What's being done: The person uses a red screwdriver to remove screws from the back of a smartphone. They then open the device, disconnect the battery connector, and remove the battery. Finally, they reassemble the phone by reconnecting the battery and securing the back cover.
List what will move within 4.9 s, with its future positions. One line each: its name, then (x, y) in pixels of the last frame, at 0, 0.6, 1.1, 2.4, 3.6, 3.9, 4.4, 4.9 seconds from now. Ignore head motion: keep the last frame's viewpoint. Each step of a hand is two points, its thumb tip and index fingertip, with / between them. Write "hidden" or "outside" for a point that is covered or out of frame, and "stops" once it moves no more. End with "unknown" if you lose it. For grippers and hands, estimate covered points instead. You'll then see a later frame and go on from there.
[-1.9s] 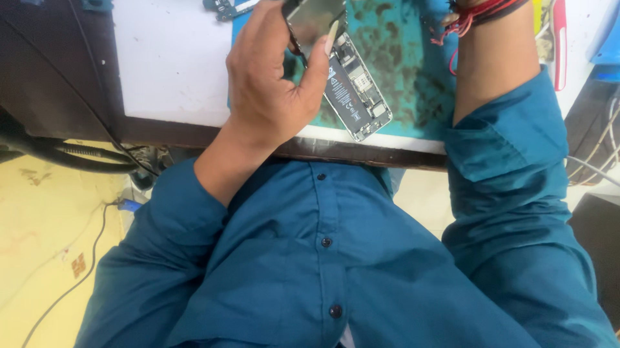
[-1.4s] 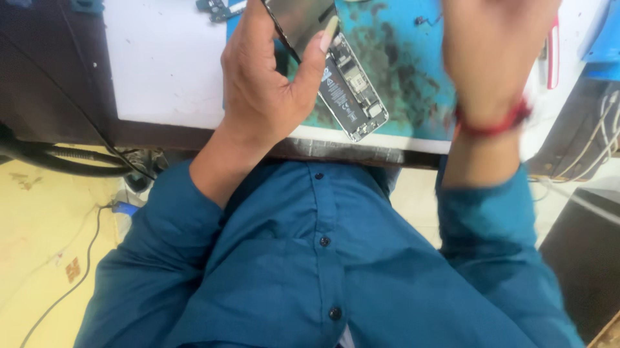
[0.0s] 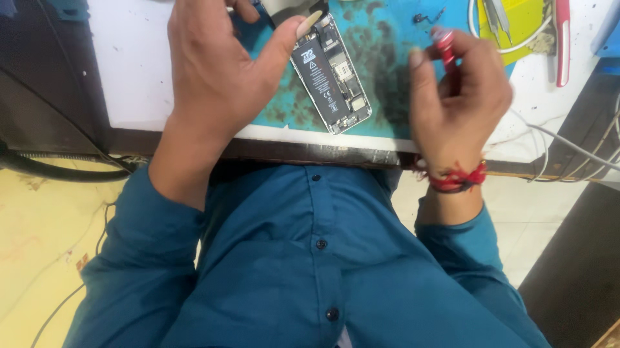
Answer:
opened smartphone: (328, 72) (329, 75) (329, 75) (329, 75) (344, 73) (340, 76) (332, 75) (331, 76)
red screwdriver: (448, 54) (518, 13) (520, 4) hidden (452, 51) (438, 49) (433, 58) (435, 64)
left hand: (298, 24)/(248, 13) (316, 109)/(295, 78) (334, 128)/(334, 115) (331, 121)/(329, 112) (330, 107)/(334, 92) (331, 77)/(326, 61) outside (224, 22)/(210, 1)
right hand: (421, 53)/(440, 42) (499, 28)/(504, 19) (487, 24)/(512, 11) outside (426, 39)/(438, 48) (415, 38)/(428, 46) (410, 49)/(422, 56) (411, 54)/(425, 62)

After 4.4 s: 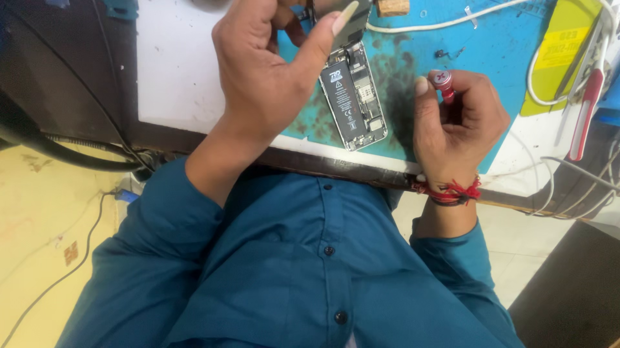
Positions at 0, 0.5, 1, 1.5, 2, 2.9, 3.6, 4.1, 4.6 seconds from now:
opened smartphone: (351, 94) (349, 95) (349, 95) (349, 95) (349, 95) (349, 95) (349, 95) (349, 95) (353, 110)
red screwdriver: (446, 89) (447, 94) (441, 97) (439, 98) (440, 100) (487, 104) (511, 121) (523, 124) (513, 123)
left hand: (333, 20)/(317, 11) (258, 34)/(248, 13) (74, 47)/(45, 12) (60, 44)/(60, 40) (302, 116)/(324, 100) (417, 142)/(423, 103) (430, 94)/(429, 87) (400, 88)/(414, 83) (369, 74)/(397, 46)
right hand: (425, 78)/(435, 86) (426, 83)/(438, 92) (418, 82)/(432, 92) (417, 84)/(429, 94) (419, 85)/(427, 93) (527, 105)/(522, 81) (549, 136)/(557, 110) (561, 143)/(573, 120) (552, 128)/(545, 100)

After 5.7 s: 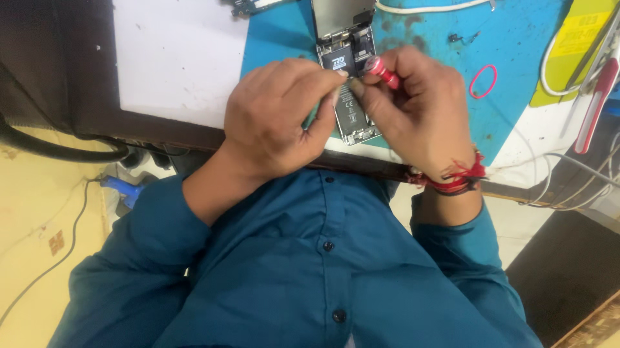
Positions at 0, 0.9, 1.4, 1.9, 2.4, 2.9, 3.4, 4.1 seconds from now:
red screwdriver: (387, 75) (411, 31) (410, 32) (402, 85) (402, 86) (389, 67) (388, 51) (387, 45)
left hand: (327, 95)/(339, 79) (346, 102)/(350, 72) (346, 111)/(347, 62) (346, 108)/(349, 60) (349, 107)/(351, 60) (346, 108)/(349, 58) (345, 105)/(341, 74) (335, 106)/(334, 82)
right hand: (359, 84)/(377, 79) (371, 50)/(402, 27) (367, 48)/(396, 31) (398, 81)/(390, 74) (399, 77)/(395, 65) (378, 63)/(382, 42) (371, 60)/(378, 50) (367, 64)/(379, 49)

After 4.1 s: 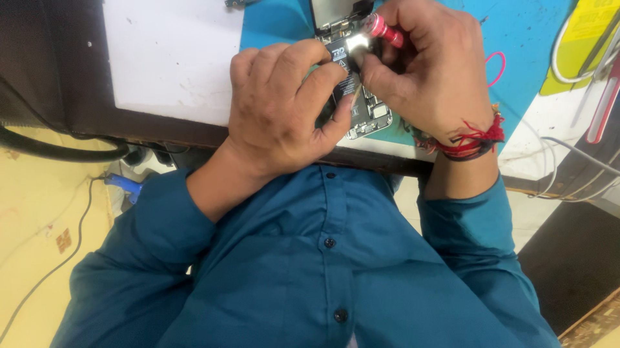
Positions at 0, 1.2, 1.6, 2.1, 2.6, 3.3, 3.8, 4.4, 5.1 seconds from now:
red screwdriver: (389, 34) (403, 35) (410, 22) (410, 26) (397, 29) (418, 32) (372, 88) (368, 84) (528, 123)
left hand: (337, 99)/(335, 74) (347, 91)/(351, 54) (344, 98)/(346, 53) (345, 97)/(345, 50) (341, 92)/(341, 47) (339, 87)/(342, 42) (341, 86)/(340, 40) (346, 91)/(350, 34) (347, 93)/(353, 35)
right hand: (369, 54)/(381, 38) (370, 39)/(375, 25) (367, 35)/(395, 22) (367, 31)/(392, 17) (373, 33)/(392, 28) (397, 34)/(404, 36) (376, 91)/(366, 47) (374, 90)/(366, 50) (521, 120)/(576, 107)

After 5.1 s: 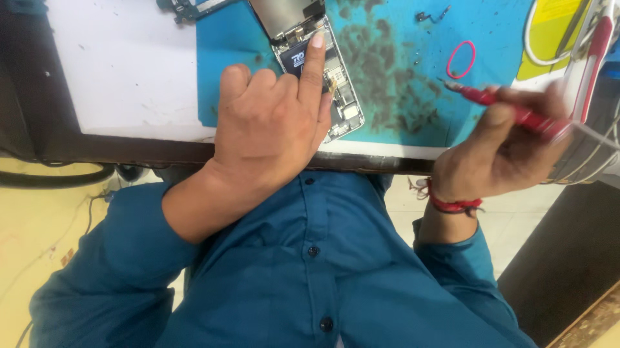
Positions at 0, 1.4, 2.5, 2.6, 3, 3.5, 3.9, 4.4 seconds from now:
red screwdriver: (509, 110) (416, 59) (405, 63) (405, 64) (418, 67) (415, 52) stops
left hand: (324, 94)/(321, 36) (343, 85)/(333, 35) (329, 85)/(329, 35) (330, 84)/(330, 34) (339, 93)/(329, 39) stops
right hand: (502, 107)/(556, 90) (428, 60)/(489, 27) (411, 65)/(474, 31) (412, 65)/(474, 31) (426, 69)/(496, 39) (413, 59)/(490, 36) (406, 55)/(481, 31) (410, 57)/(483, 30)

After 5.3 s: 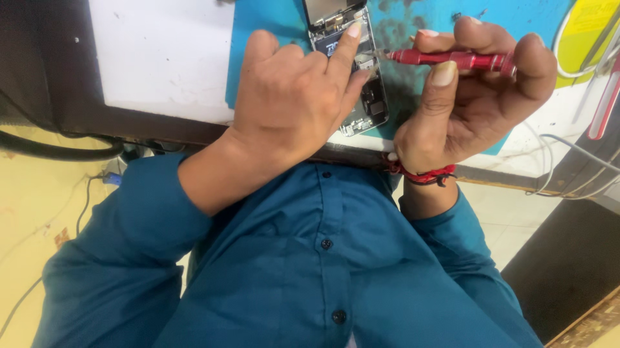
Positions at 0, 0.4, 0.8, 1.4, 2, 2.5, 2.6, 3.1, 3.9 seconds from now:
red screwdriver: (446, 60) (442, 59) (441, 58) (439, 58) (439, 38) (435, 31) (434, 31) (430, 14) (418, 7)
left hand: (359, 76)/(353, 32) (350, 69)/(354, 32) (339, 67)/(354, 33) (347, 68)/(354, 33) (357, 79)/(353, 32) (357, 79)/(355, 31) (358, 78)/(354, 32) (359, 75)/(360, 29) (365, 70)/(358, 27)
right hand: (443, 68)/(526, 50) (439, 67)/(521, 39) (437, 64)/(524, 37) (436, 64)/(520, 35) (433, 49)/(520, 29) (429, 42)/(514, 18) (427, 40)/(512, 17) (412, 38)/(428, 4) (438, 27)/(450, 8)

